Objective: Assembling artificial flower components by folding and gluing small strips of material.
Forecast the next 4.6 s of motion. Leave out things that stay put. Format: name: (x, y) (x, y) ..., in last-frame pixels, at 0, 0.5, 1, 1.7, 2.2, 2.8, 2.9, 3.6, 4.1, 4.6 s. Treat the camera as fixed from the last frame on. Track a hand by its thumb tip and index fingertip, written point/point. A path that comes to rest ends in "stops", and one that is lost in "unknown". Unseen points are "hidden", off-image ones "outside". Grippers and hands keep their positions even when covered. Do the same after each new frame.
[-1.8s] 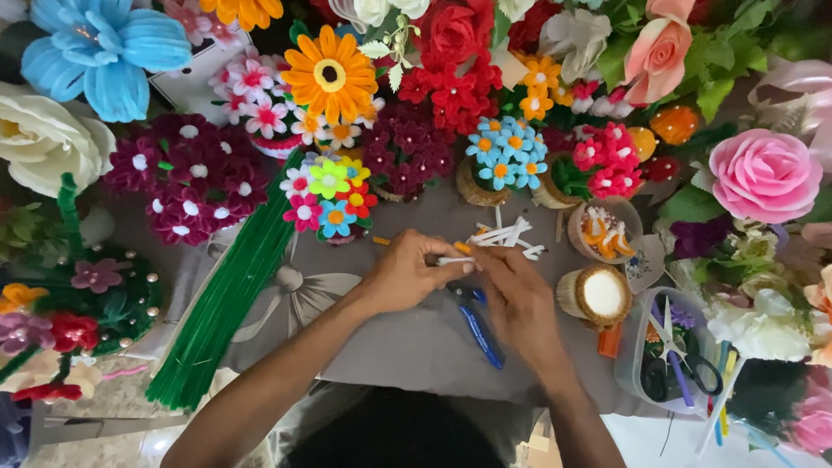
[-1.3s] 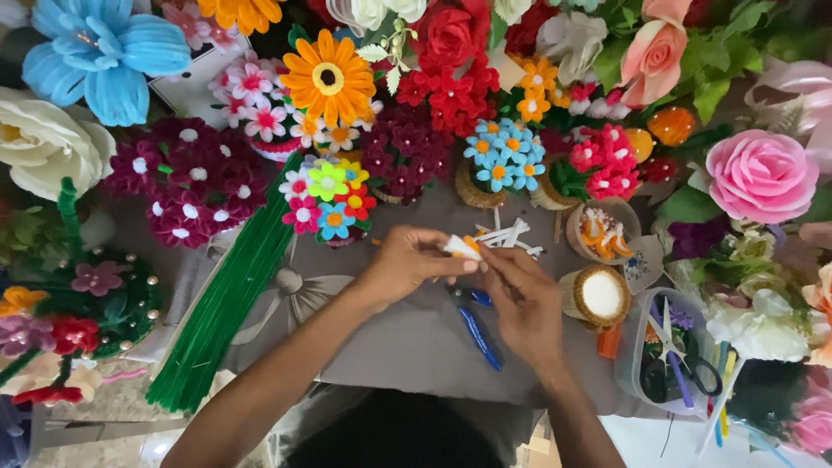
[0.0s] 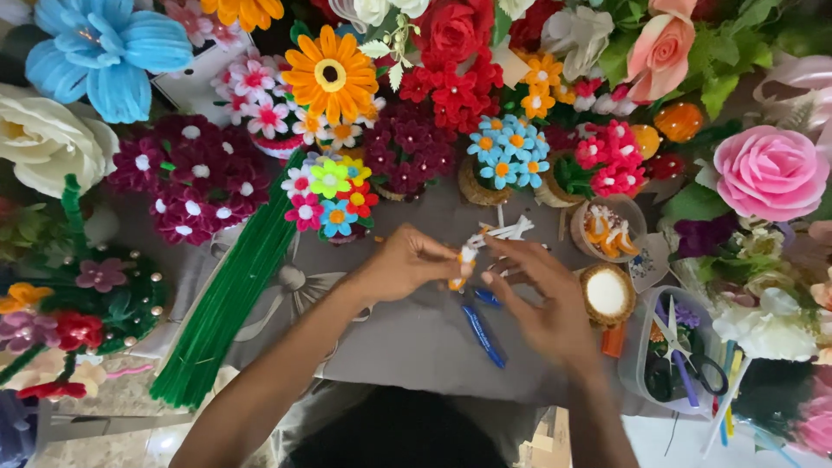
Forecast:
orange and white pipe-cleaner petal: (464, 265) (443, 318) (488, 253) (480, 255) (479, 258) (479, 259) (483, 259) (469, 257) (468, 264) (453, 266)
left hand: (468, 273)/(473, 269) (458, 326)/(453, 323) (463, 268)/(470, 237) (475, 260)/(475, 237) (469, 261)/(467, 241) (467, 262)/(466, 243) (468, 261)/(467, 243) (464, 261)/(467, 264) (466, 267)/(470, 271) (462, 239)/(467, 263)
right hand: (487, 278)/(486, 237) (466, 320)/(446, 308) (506, 269)/(503, 252) (489, 271)/(497, 260) (491, 273)/(491, 258) (489, 274)/(491, 259) (493, 271)/(494, 258) (481, 275)/(480, 249) (476, 275)/(464, 253) (478, 274)/(463, 264)

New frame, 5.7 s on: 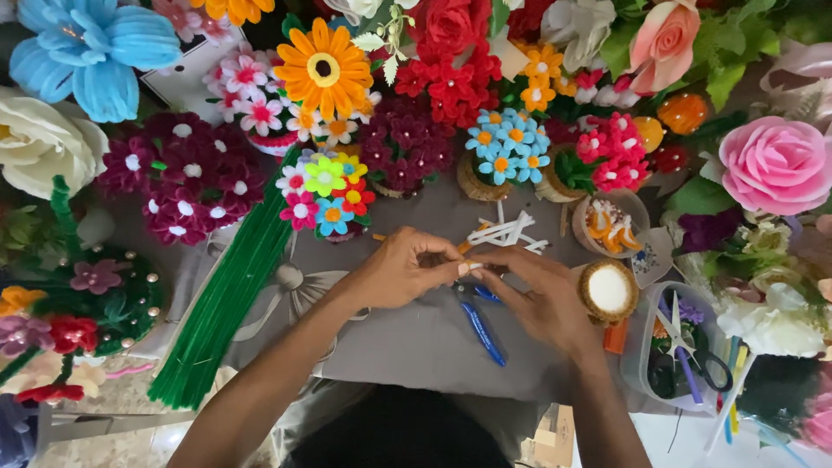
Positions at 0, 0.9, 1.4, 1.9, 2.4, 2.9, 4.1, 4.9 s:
orange and white pipe-cleaner petal: (467, 266) (466, 273) (468, 266) (473, 272) (473, 260) (469, 249) (467, 276) (468, 281)
left hand: (462, 272)/(461, 282) (463, 272)/(464, 280) (462, 273)/(462, 281) (470, 276)/(470, 278) (465, 262)/(473, 265) (467, 256)/(469, 254) (460, 278)/(462, 291) (468, 283)/(470, 293)
right hand: (476, 276)/(464, 258) (475, 278)/(468, 273) (482, 276)/(474, 262) (493, 278)/(484, 268) (485, 265)/(483, 260) (477, 268)/(476, 264) (483, 275)/(474, 263) (480, 285)/(473, 279)

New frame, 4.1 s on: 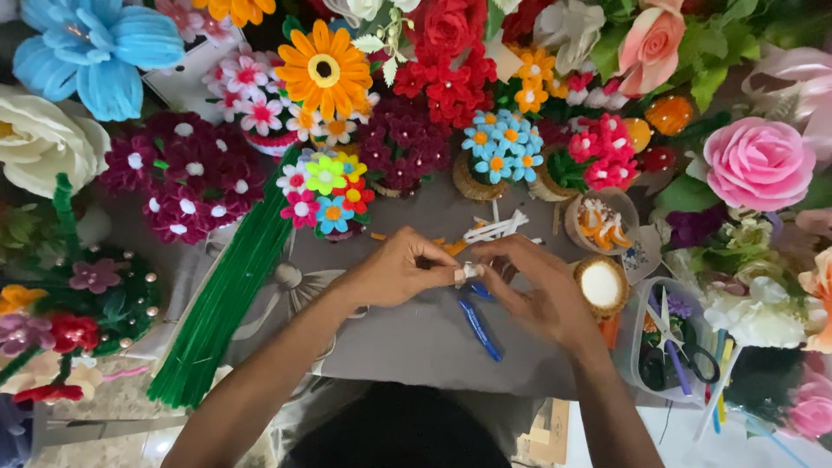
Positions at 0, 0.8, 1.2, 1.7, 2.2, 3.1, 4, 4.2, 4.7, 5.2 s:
orange and white pipe-cleaner petal: (465, 272) (466, 277) (467, 267) (471, 264) (480, 268) (468, 263) (471, 268) (472, 266) (469, 235) (476, 244)
left hand: (458, 274)/(460, 287) (467, 279)/(468, 289) (464, 262)/(465, 276) (466, 262)/(464, 272) (476, 267)/(477, 273) (466, 264)/(470, 270) (472, 271)/(471, 279) (475, 266)/(473, 278) (474, 250)/(469, 246) (472, 257)/(471, 252)
right hand: (481, 271)/(472, 260) (479, 281)/(471, 274) (480, 269)/(468, 260) (487, 269)/(476, 262) (489, 273)/(486, 275) (480, 270)/(468, 257) (483, 275)/(472, 265) (486, 273)/(478, 267) (480, 259)/(480, 249) (482, 248)/(482, 237)

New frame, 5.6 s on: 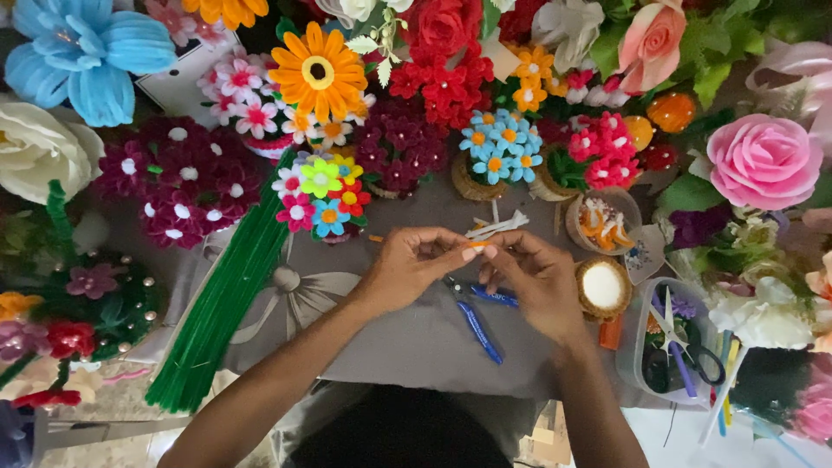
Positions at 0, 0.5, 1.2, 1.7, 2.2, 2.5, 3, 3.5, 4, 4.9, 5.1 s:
left hand: (473, 253)/(473, 246) (470, 257)/(471, 251) (468, 254)/(470, 255) (472, 264)/(474, 260) (471, 254)/(473, 253) (471, 251)/(473, 256) (469, 249)/(468, 257) (467, 253)/(466, 262) (473, 249)/(474, 250) (474, 249)/(476, 258) (471, 252)/(470, 254)

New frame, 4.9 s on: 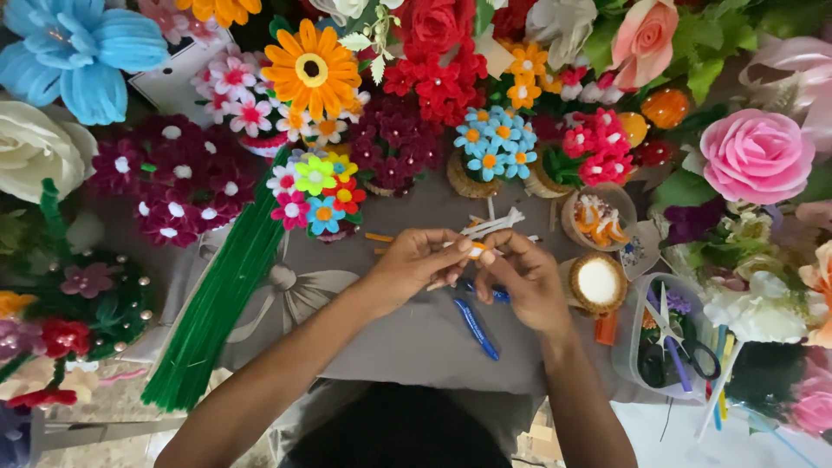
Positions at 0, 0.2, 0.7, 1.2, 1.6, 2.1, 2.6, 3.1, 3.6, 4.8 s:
left hand: (469, 246)/(471, 255) (466, 249)/(466, 251) (471, 257)/(473, 253) (465, 249)/(472, 250) (468, 248)/(471, 246) (466, 248)/(469, 250) (467, 251)/(470, 252) (467, 253)/(472, 255) (467, 246)/(473, 248) (461, 234)/(466, 233)
right hand: (488, 255)/(483, 253) (486, 253)/(479, 255) (487, 249)/(476, 256) (488, 245)/(474, 252) (482, 255)/(475, 255) (478, 259)/(471, 253) (479, 255)/(475, 256) (487, 251)/(480, 254) (488, 245)/(483, 254) (480, 253)/(481, 232)

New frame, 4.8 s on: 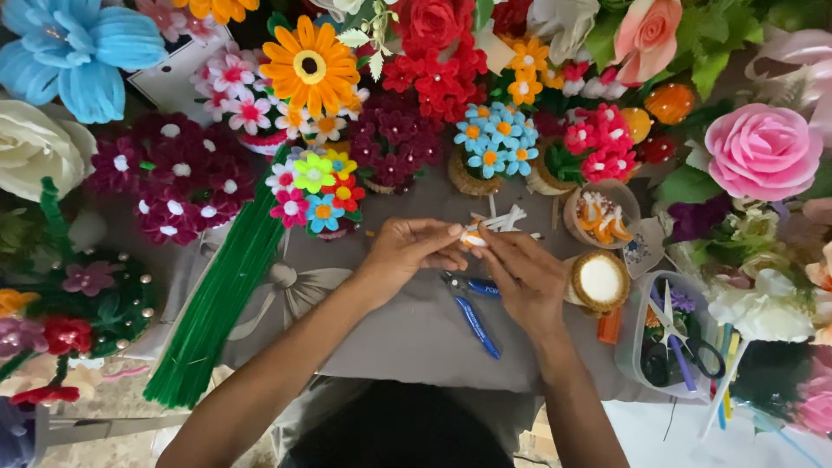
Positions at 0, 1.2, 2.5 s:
orange and white pipe-cleaner petal: (472, 239) (475, 248) (553, 221)
left hand: (461, 232)/(466, 231) (470, 244)/(471, 250) (471, 261)/(485, 262)
right hand: (480, 251)/(481, 229) (484, 244)/(480, 254) (567, 233)/(568, 230)

